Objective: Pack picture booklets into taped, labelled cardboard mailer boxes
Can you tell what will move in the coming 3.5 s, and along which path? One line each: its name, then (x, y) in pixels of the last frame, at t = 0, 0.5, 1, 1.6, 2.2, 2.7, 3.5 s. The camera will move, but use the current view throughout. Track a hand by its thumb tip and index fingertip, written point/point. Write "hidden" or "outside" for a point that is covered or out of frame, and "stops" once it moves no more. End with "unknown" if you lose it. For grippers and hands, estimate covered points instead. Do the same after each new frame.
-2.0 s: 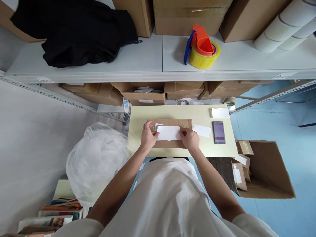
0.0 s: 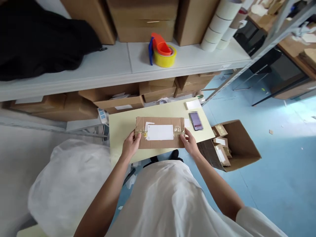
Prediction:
white shipping label: (160, 132) (234, 141) (273, 142) hidden hidden hidden hidden
taped cardboard mailer box: (160, 133) (244, 140) (280, 143) (254, 151) hidden hidden hidden
left hand: (140, 134)/(140, 132) (218, 131)/(213, 126) (251, 141)/(246, 129) (178, 147)/(175, 142) (122, 187)/(122, 181) outside outside
right hand: (181, 135)/(181, 128) (256, 156)/(256, 152) unknown

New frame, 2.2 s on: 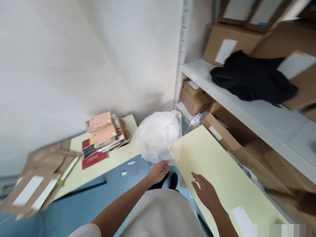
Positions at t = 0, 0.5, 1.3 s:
left hand: (168, 169)/(169, 165) (123, 173)/(123, 168) (100, 150)/(97, 145)
right hand: (193, 182)/(189, 175) (155, 160)/(151, 158) (110, 143)/(111, 134)

